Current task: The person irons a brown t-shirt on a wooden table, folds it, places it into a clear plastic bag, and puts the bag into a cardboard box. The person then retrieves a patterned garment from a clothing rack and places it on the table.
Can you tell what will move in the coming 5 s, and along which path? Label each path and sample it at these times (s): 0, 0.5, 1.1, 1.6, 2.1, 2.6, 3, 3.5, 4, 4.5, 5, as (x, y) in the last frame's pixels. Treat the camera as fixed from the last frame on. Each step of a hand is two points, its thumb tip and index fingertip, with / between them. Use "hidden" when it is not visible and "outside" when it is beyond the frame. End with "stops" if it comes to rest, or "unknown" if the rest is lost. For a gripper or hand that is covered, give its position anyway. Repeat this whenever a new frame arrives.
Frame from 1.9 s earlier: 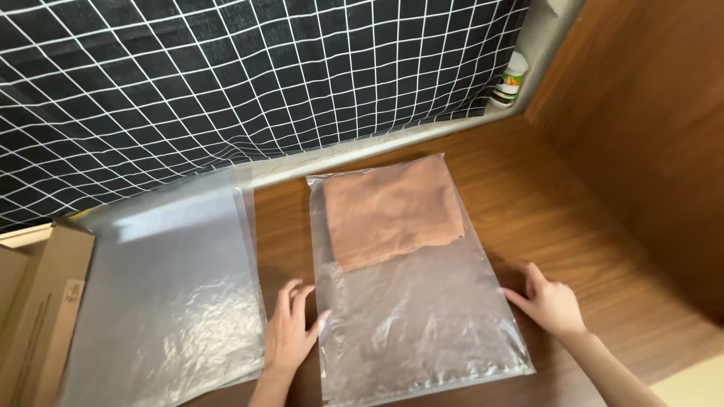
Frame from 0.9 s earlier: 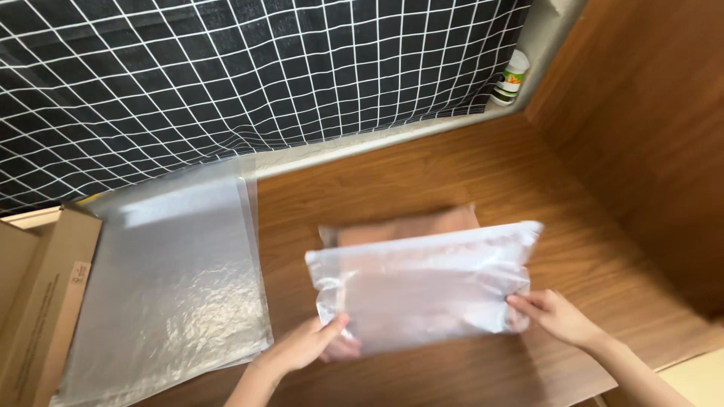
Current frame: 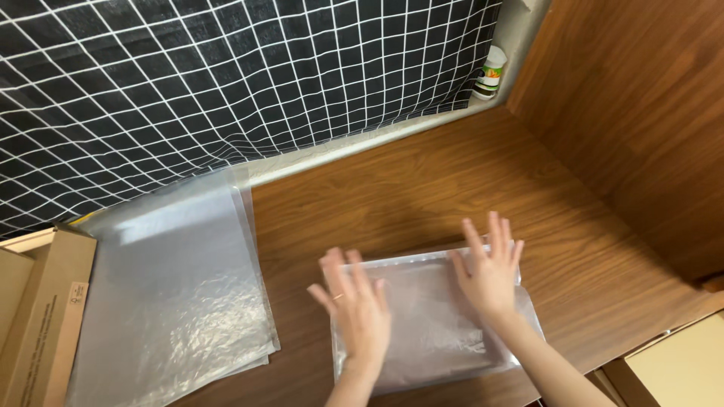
clear plastic bag with folded brown t-shirt: (430, 319) (426, 310) (427, 314) (427, 313) (426, 312) (425, 313) (424, 311) (424, 308) (423, 308) (418, 304) (422, 311)
left hand: (381, 281)/(352, 253) (403, 260)/(396, 246) (400, 260)/(394, 251) (400, 260)/(395, 252) (399, 260)/(394, 252) (399, 262)/(394, 252) (398, 258)/(393, 251) (397, 259)/(392, 250) (412, 265)/(392, 252) (388, 277)/(372, 247) (374, 311)/(357, 277)
right hand: (453, 254)/(465, 222) (422, 253)/(420, 240) (422, 253)/(422, 245) (424, 251)/(425, 250) (423, 251)/(424, 249) (422, 251)/(423, 249) (422, 250)/(422, 246) (421, 248)/(421, 244) (421, 250)/(420, 245) (422, 283)/(411, 265) (435, 301)/(432, 267)

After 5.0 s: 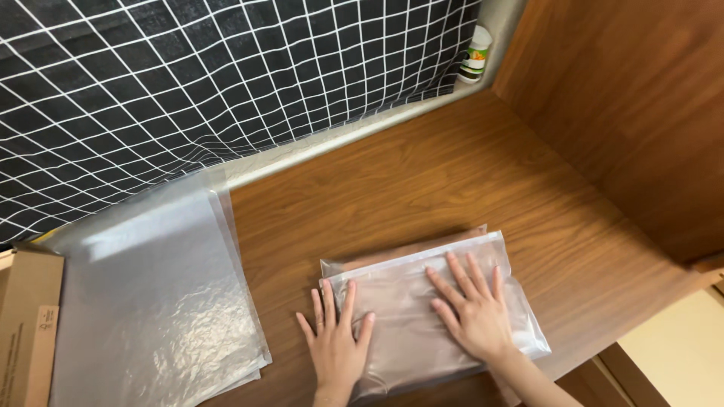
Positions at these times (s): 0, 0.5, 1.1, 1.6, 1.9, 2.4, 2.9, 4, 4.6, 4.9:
clear plastic bag with folded brown t-shirt: (421, 314) (427, 320) (457, 287) (521, 237) (530, 232) (555, 210) stops
left hand: (372, 317)/(352, 283) (332, 333)/(319, 313) (381, 306)/(374, 296) (454, 254)/(444, 252) (451, 266)/(442, 260) (496, 329)/(493, 334) (709, 366)/(707, 368) outside outside outside
right hand: (434, 304)/(429, 269) (523, 300)/(522, 300) (545, 270)/(547, 277) (594, 220)/(594, 226) (612, 225)/(612, 218) outside outside outside outside outside

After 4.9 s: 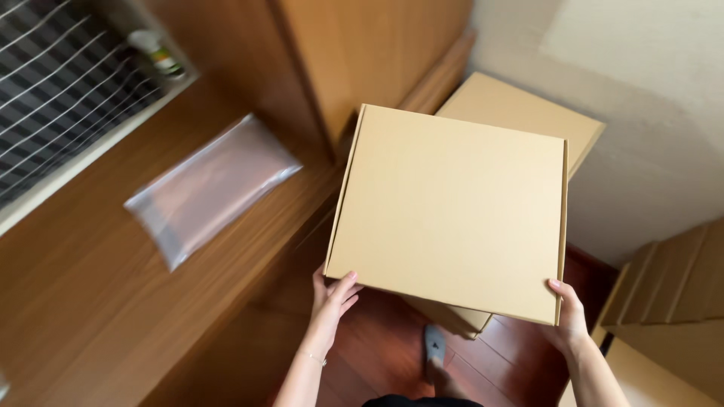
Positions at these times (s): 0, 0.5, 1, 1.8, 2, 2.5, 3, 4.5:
brown cardboard box with hinged lid: (452, 209) (292, 276) (60, 339) outside outside outside outside outside
left hand: (352, 275)/(332, 262) outside outside outside outside outside outside (87, 216)/(90, 207)
right hand: (550, 282)/(529, 276) (421, 290)/(408, 290) (207, 297)/(200, 281) (95, 260)/(112, 251) (84, 255)/(119, 249) (74, 270)/(112, 236) outside (227, 160)/(234, 152)

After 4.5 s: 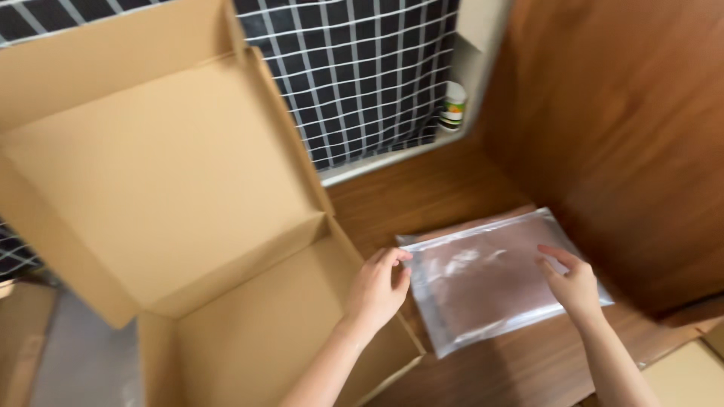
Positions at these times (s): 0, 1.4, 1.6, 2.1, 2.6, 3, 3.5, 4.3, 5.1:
clear plastic bag with folded brown t-shirt: (498, 279) (361, 299) (304, 344) (293, 334) (287, 340) (287, 340) (287, 340) hidden hidden
brown cardboard box with hinged lid: (232, 277) (232, 277) (232, 277) (232, 277) (221, 287) (222, 304) (249, 394) (261, 403) (334, 364)
left hand: (406, 269)/(409, 260) (239, 309)/(221, 342) (190, 367)/(186, 363) (198, 348)/(194, 345) (126, 298)/(106, 287) (113, 357)/(129, 340) outside outside outside/(141, 379)
right hand: (539, 261)/(538, 250) (446, 226)/(444, 227) (389, 266)/(391, 262) (364, 266)/(367, 264) (325, 196)/(322, 188) (349, 232)/(346, 227) (398, 275)/(394, 275) (412, 354)/(420, 325) (590, 249)/(523, 200)

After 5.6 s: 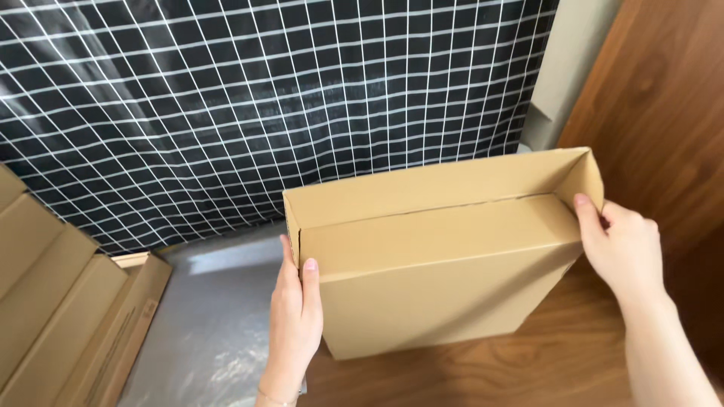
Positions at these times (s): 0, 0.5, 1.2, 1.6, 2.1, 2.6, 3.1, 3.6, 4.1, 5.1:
brown cardboard box with hinged lid: (436, 258) (430, 248) (454, 242) (449, 275) (447, 290) (479, 337) outside outside outside outside
left hand: (307, 265)/(286, 236) (307, 221)/(307, 198) (321, 265)/(306, 221) (345, 318)/(343, 295) (358, 340)/(351, 320) (366, 388)/(360, 362) outside outside outside outside
right hand: (582, 199)/(595, 242) (571, 173)/(560, 153) (609, 254)/(601, 205) (582, 300)/(569, 282) (570, 329)/(555, 333) outside/(610, 399) outside outside outside outside

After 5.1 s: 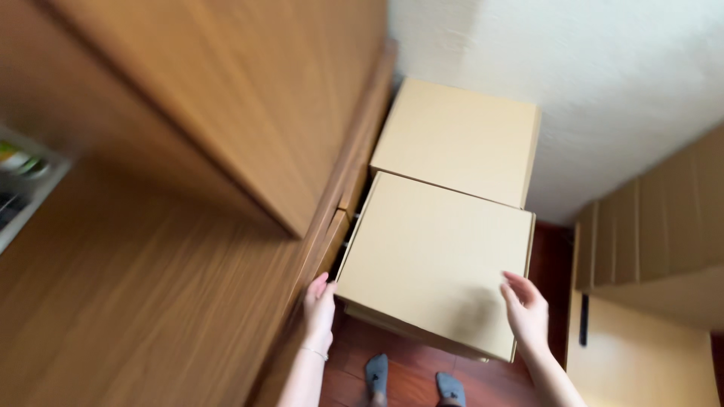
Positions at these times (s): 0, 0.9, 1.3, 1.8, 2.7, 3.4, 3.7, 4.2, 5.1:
left hand: (332, 284)/(326, 273) outside outside unknown
right hand: (503, 286)/(503, 274) (309, 386)/(298, 387) outside outside outside unknown

